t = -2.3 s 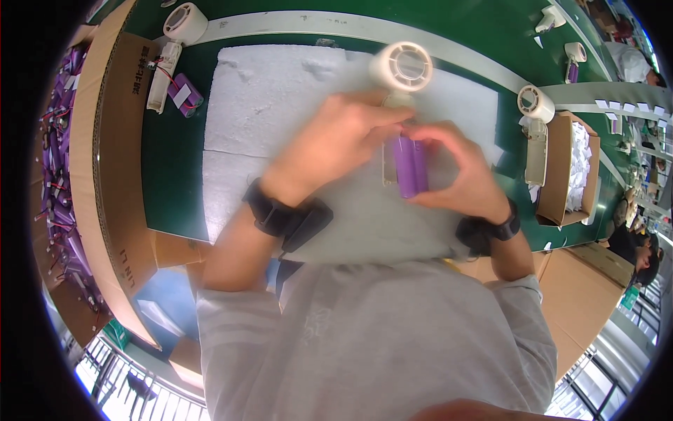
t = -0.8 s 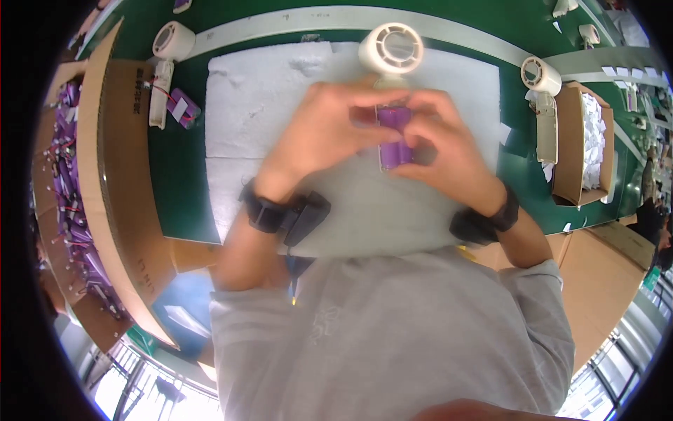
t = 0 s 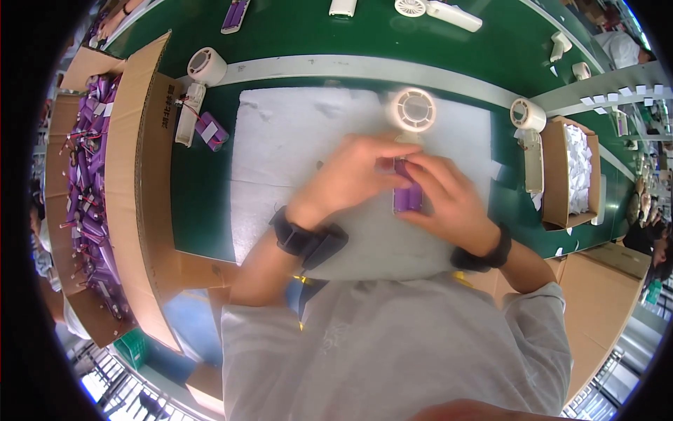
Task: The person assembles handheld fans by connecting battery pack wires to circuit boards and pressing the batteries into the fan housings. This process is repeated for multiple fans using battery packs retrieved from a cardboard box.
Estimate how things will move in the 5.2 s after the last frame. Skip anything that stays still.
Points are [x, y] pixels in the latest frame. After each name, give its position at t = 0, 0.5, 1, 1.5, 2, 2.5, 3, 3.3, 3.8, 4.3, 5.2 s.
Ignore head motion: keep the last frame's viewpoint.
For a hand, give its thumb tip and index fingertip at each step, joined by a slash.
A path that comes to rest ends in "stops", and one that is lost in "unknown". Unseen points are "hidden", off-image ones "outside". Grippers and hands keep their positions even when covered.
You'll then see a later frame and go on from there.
white handheld fan housing: [410, 144] [548, 56] stops
purple battery pack: [407, 186] [493, 109] [545, 60] stops
white handheld fan housing: [435, 11] [435, 11] [455, 77] [420, 135] [421, 141] [409, 141] [413, 147] stops
purple battery pack: [211, 132] [211, 132] [204, 119] [197, 109] [457, 181] [436, 171] [423, 182] [420, 185] [448, 169] [435, 179] [435, 177]
left hand: [401, 184]/[419, 145] [392, 137]/[399, 111] [254, 80]/[220, 69] [203, 97]/[199, 87] [411, 160]/[419, 150] [377, 164]/[386, 147] [379, 177]/[398, 160] [374, 173]/[397, 166] [378, 172]/[395, 157] [394, 169]/[397, 153] [378, 173]/[396, 152]
right hand: [405, 205]/[410, 167] [477, 35]/[488, 15] [465, 105]/[472, 97] [406, 194]/[416, 187] [424, 159]/[443, 137] [410, 163]/[418, 151] [405, 175]/[410, 167] [407, 177]/[409, 168] [417, 167]/[424, 152] [406, 176]/[410, 174] [406, 169]/[407, 165]

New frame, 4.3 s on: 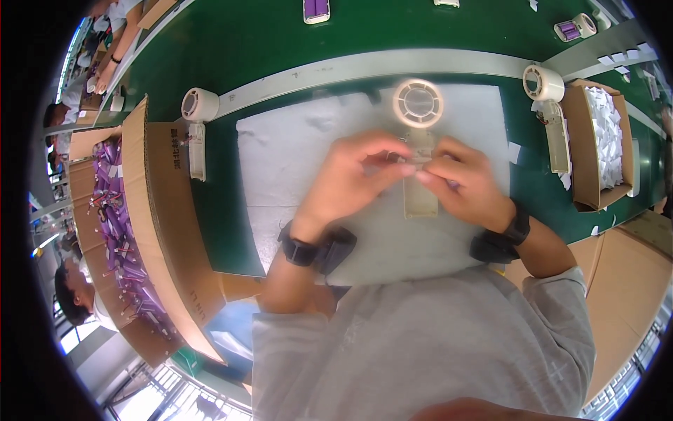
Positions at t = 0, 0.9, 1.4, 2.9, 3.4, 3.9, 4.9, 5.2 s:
purple battery pack: [452, 176] [451, 174] [448, 176] [447, 166] [460, 173] [461, 171] [463, 166] [461, 163]
left hand: [407, 172]/[408, 155] [393, 176]/[407, 153] [394, 168]/[400, 144] [401, 167]/[415, 151] [410, 171]/[425, 144] [412, 169]/[425, 145] [406, 163]/[429, 145] [406, 164]/[432, 152]
right hand: [422, 176]/[426, 173] [421, 168]/[422, 163] [419, 170]/[423, 165] [421, 163]/[423, 142] [433, 167]/[436, 155] unknown

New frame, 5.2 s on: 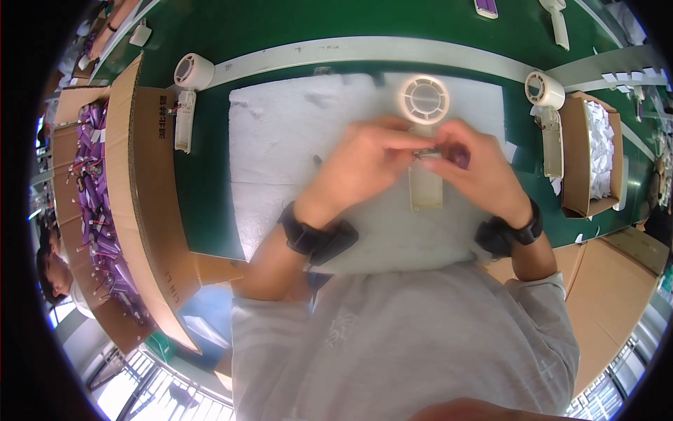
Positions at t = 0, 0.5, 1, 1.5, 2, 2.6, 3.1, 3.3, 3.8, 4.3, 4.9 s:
white handheld fan housing: [425, 141] [401, 119] [401, 118] [400, 123] [403, 121] [399, 126] stops
purple battery pack: [456, 155] [443, 138] [442, 139] [436, 141] [433, 135] [448, 139] [451, 140] [451, 140] [452, 151] [454, 175] [418, 168]
small white adhesive backing paper: hidden [452, 138] [452, 135] [445, 134] [442, 131] [467, 135] [536, 116] hidden hidden hidden hidden
left hand: [400, 151]/[428, 141] [380, 136]/[404, 115] [388, 137]/[405, 116] [385, 137]/[401, 118] [382, 132]/[398, 113] [395, 133]/[411, 115] [394, 134]/[410, 116] [400, 132]/[417, 113] [398, 133]/[415, 114] [407, 137]/[419, 116] [403, 140]/[419, 116]
right hand: [436, 166]/[438, 143] [460, 148]/[455, 128] [452, 152]/[453, 142] [451, 152]/[452, 145] [449, 150]/[450, 144] [475, 145]/[483, 131] [548, 122]/[550, 115] [602, 131]/[612, 123] [447, 166]/[440, 126] [468, 218]/[434, 137] [426, 198]/[419, 140]

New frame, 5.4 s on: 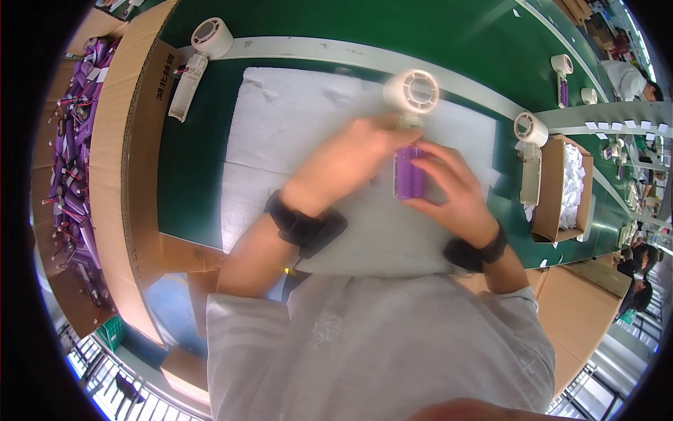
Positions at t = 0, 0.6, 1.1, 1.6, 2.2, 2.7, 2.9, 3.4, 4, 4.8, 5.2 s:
white handheld fan housing: [410, 133] [410, 129] [418, 139] [418, 131] [517, 24] stops
purple battery pack: [410, 171] [406, 165] [409, 175] [410, 172] [515, 40] stops
white handheld fan housing: [197, 66] [197, 66] [197, 66] [197, 66] [197, 66] [218, 69] [252, 66] [415, 131] stops
left hand: [389, 148]/[415, 130] [397, 160]/[416, 128] [399, 162]/[414, 130] [413, 151]/[427, 116] [241, 71]/[209, 57] [231, 85]/[208, 69] [262, 84]/[241, 62] [376, 177]/[365, 112] [109, 214]/[74, 180] [113, 186]/[95, 176] [118, 186]/[106, 172]
right hand: [409, 198]/[417, 162] [398, 186]/[413, 153] [408, 154]/[409, 141] [412, 172]/[420, 134] [616, 348]/[631, 346] [603, 322]/[618, 320] [609, 297]/[623, 302] [608, 296]/[625, 298] [605, 291]/[622, 294] [616, 294]/[634, 290] [617, 296]/[635, 290]

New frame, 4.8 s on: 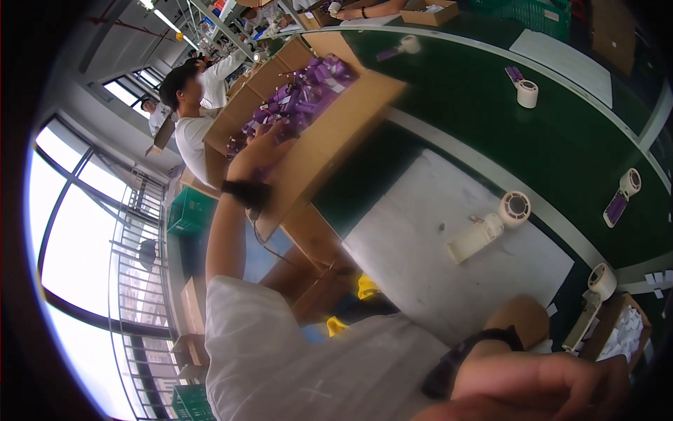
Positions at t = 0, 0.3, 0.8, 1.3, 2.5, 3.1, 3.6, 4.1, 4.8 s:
bunch of purple battery packs: hidden hidden hidden hidden hidden [280, 137] [270, 140] [320, 140] [401, 188]
left hand: [292, 141]/[282, 124] [296, 144]/[292, 129] [297, 136]/[288, 119] [304, 133]/[296, 120] [292, 121]/[289, 119] [269, 110]/[269, 118] [231, 103]/[239, 108] [283, 73]/[298, 86] [398, 172]/[394, 158]

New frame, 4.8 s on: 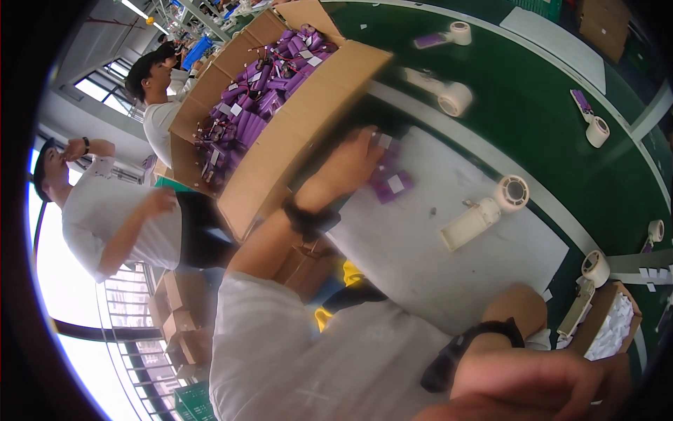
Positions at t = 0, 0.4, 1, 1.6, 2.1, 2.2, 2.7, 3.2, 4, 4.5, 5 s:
bunch of purple battery packs: hidden hidden [310, 51] [310, 51] [310, 51] [312, 50] [312, 49] [308, 55] [235, 27] [360, 147] [337, 122]
white handheld fan housing: [440, 91] [440, 91] [440, 91] [440, 91] [440, 91] [440, 91] [440, 91] [440, 91] [506, 132] [507, 119] [524, 75]
left hand: [380, 152]/[375, 137] [307, 128]/[327, 75] [299, 84]/[308, 40] [327, 57]/[309, 35] [322, 60]/[315, 36] [323, 63]/[316, 38] [322, 68]/[316, 36] [307, 72]/[312, 40] [255, 16]/outside [370, 159]/[378, 140] [345, 118]/[342, 105]

